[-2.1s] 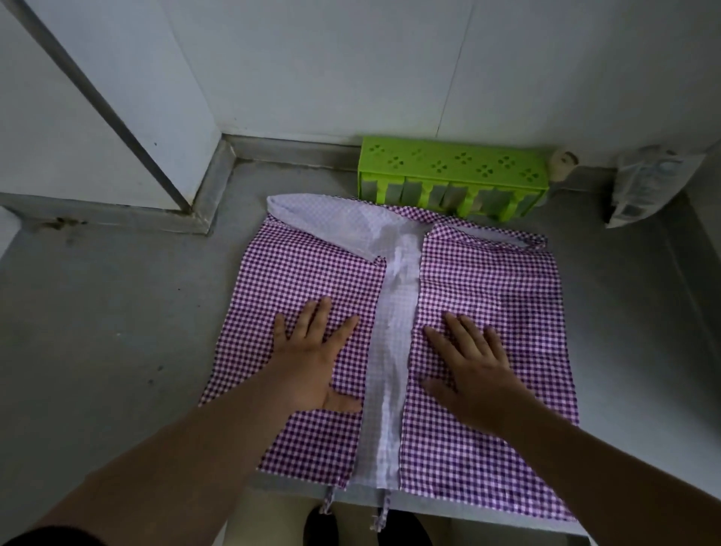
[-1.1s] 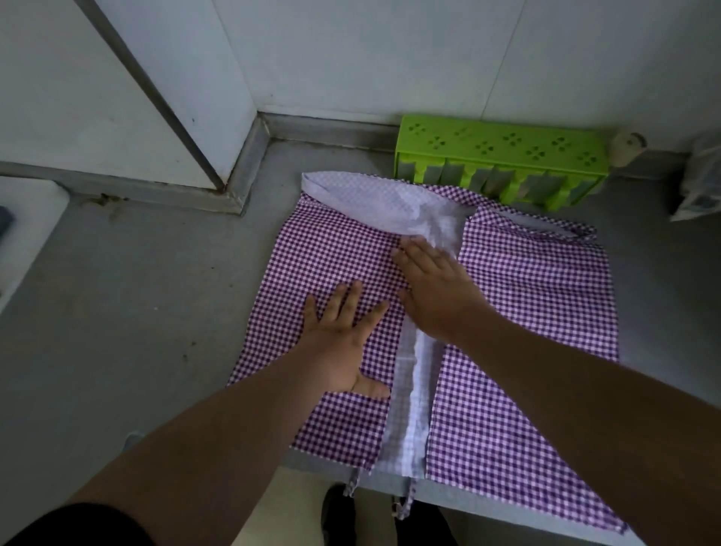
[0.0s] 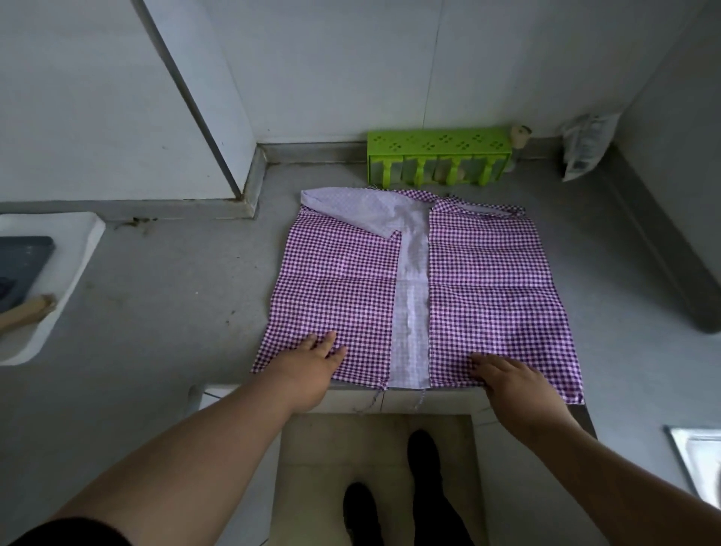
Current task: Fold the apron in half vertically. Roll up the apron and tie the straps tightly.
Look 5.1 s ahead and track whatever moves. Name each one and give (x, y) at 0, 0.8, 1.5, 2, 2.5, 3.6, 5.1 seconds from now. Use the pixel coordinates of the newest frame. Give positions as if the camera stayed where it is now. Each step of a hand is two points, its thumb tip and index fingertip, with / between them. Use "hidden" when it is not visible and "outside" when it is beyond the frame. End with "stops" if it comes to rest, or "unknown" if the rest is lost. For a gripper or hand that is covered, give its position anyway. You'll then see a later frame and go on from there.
purple checkered apron: (415, 295) (401, 324) (415, 284) (415, 284) (413, 288) (407, 283) (382, 277)
left hand: (310, 371)/(344, 342) (293, 340)/(295, 337) (319, 228)/(314, 225) (374, 280)/(367, 255) (394, 279)/(388, 237) (384, 279)/(363, 245) (291, 242)/(280, 246)
right hand: (485, 381)/(469, 360) (509, 349)/(501, 338) (468, 240)/(468, 241) (452, 247)/(444, 231) (424, 215)/(423, 213) (398, 206)/(400, 195) (425, 295)/(433, 267)

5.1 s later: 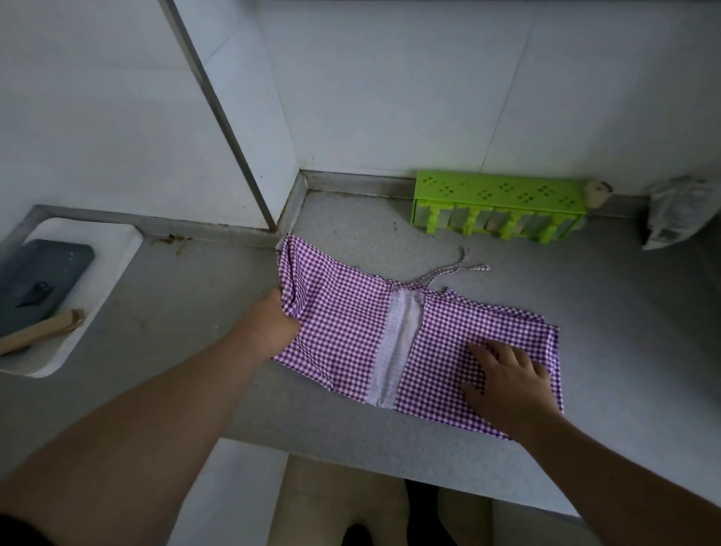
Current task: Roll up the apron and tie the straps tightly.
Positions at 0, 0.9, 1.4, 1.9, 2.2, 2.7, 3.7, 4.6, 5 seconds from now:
purple checkered apron: (411, 349) (472, 357) (469, 357) (468, 362) (468, 362) (468, 362) (470, 358) (475, 347) (477, 343)
left hand: (316, 298)/(305, 294) (477, 383)/(453, 384) (437, 397)/(454, 331) (440, 402)/(443, 318) (435, 404)/(436, 319) (437, 403)/(442, 318) (386, 400)/(406, 352) (416, 320)/(405, 319) (393, 305)/(395, 299)
right hand: (459, 377)/(472, 340) (532, 339)/(530, 361) (495, 363)/(485, 319) (500, 340)/(510, 312) (439, 341)/(444, 303) (510, 339)/(519, 312) (472, 431)/(473, 385) (505, 324)/(508, 307) (462, 332)/(461, 306)

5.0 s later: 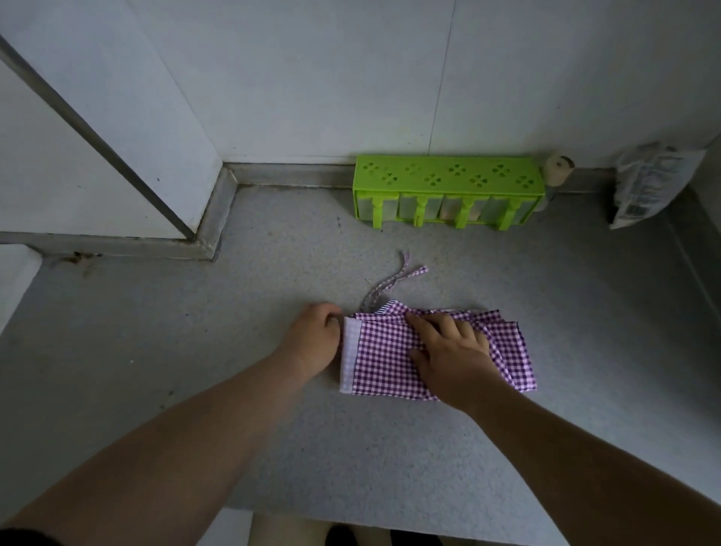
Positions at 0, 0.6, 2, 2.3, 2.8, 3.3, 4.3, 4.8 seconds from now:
purple checkered apron: (430, 353) (437, 354) (444, 355) (445, 355) (449, 353) (450, 362) stops
left hand: (335, 318)/(339, 310) (350, 340)/(346, 345) (335, 352)/(335, 336) (287, 327)/(289, 327) (416, 359)/(422, 316) (389, 343)/(398, 318) (392, 350)/(400, 321) (373, 346)/(374, 339)
right hand: (411, 345)/(411, 313) (425, 343)/(423, 313) (430, 344)/(429, 314) (430, 344)/(429, 314) (427, 337)/(425, 315) (424, 321)/(423, 325) (417, 330)/(421, 332) (409, 326)/(398, 317)

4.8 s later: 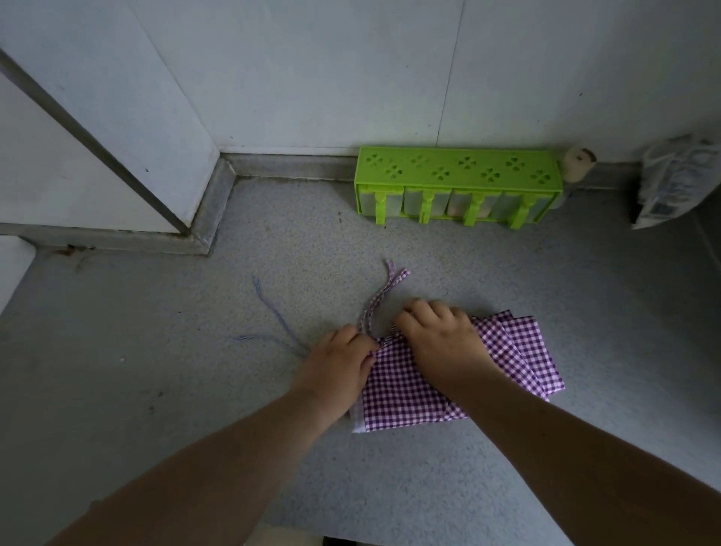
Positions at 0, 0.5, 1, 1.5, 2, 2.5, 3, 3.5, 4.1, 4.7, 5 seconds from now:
purple checkered apron: (451, 374) (444, 374) (441, 368) (452, 366) (425, 370) (425, 384) (417, 418) (399, 419) stops
left hand: (372, 351)/(373, 343) (372, 354)/(367, 350) (368, 348)/(368, 343) (372, 343)/(375, 341) (336, 341)/(361, 371) (335, 329)/(351, 324) (313, 308)/(320, 342) (412, 381)/(406, 367) (408, 365)/(413, 351) (338, 289)/(331, 267) (387, 372)/(387, 334)
right hand: (411, 332)/(399, 321) (397, 329)/(393, 324) (412, 308)/(405, 306) (406, 404)/(410, 370) (392, 342)/(411, 359) (440, 302)/(430, 296) (428, 329)/(429, 337) (413, 322)/(415, 338) (418, 360)/(427, 340) (419, 364)/(414, 344) (418, 366)/(413, 343)

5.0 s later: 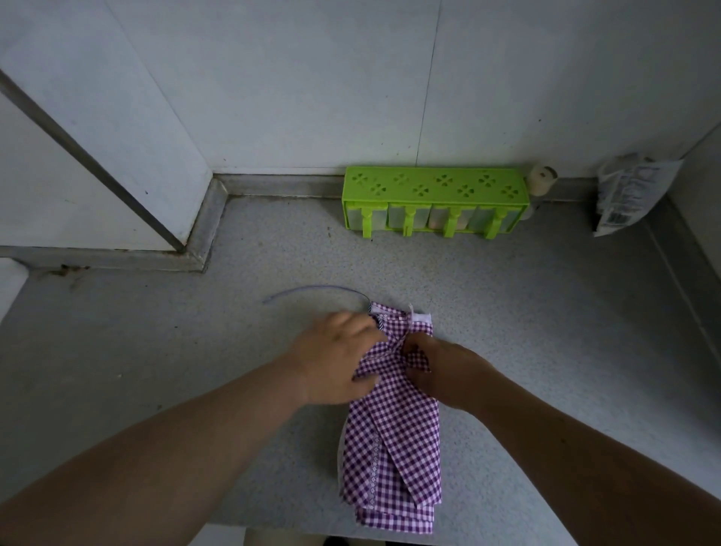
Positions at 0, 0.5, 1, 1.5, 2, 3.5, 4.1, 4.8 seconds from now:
purple checkered apron: (392, 419) (393, 417) (390, 421) (388, 421) (380, 423) (374, 423) stops
left hand: (378, 373)/(378, 339) (375, 373)/(355, 376) (421, 360)/(422, 350) (425, 370)/(433, 353) (426, 377)/(426, 375) (422, 365)/(417, 369) (421, 357)/(412, 364) (417, 348)/(408, 358)
right hand: (407, 368)/(402, 347) (397, 366)/(404, 349) (417, 369)/(414, 361) (459, 371)/(448, 377) (440, 342)/(445, 359) (434, 352)/(426, 347) (406, 377)/(408, 383) (433, 383)/(428, 384)

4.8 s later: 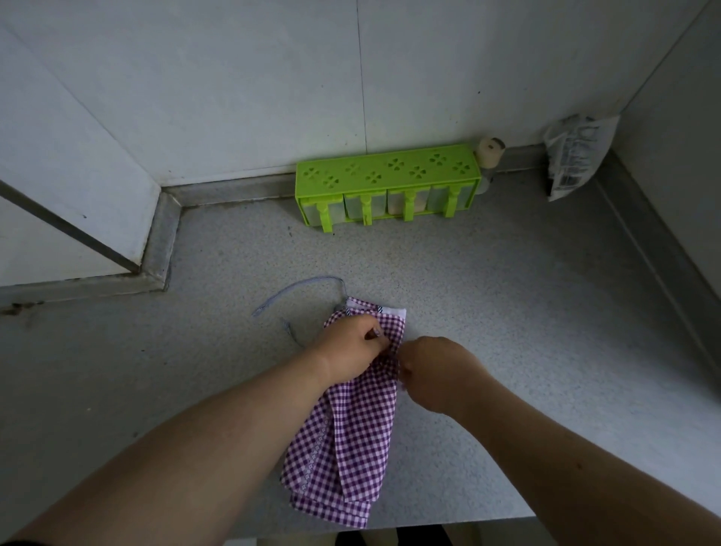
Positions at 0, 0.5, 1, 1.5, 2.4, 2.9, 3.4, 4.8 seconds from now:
purple checkered apron: (351, 414) (346, 416) (363, 420) (359, 422) (355, 427) (356, 429) (383, 438) (385, 434)
left hand: (387, 335)/(380, 347) (383, 327)/(381, 337) (376, 318)/(375, 330) (388, 347)/(390, 342) (392, 355)/(390, 339) (385, 346)/(397, 344) (388, 350)/(397, 352) (325, 314)/(326, 329)
right hand: (406, 368)/(402, 369) (395, 382)/(404, 367) (399, 379)/(382, 373) (409, 339)/(397, 348) (399, 346)/(392, 340) (395, 363)/(397, 358) (401, 356)/(401, 354) (389, 342)/(384, 337)

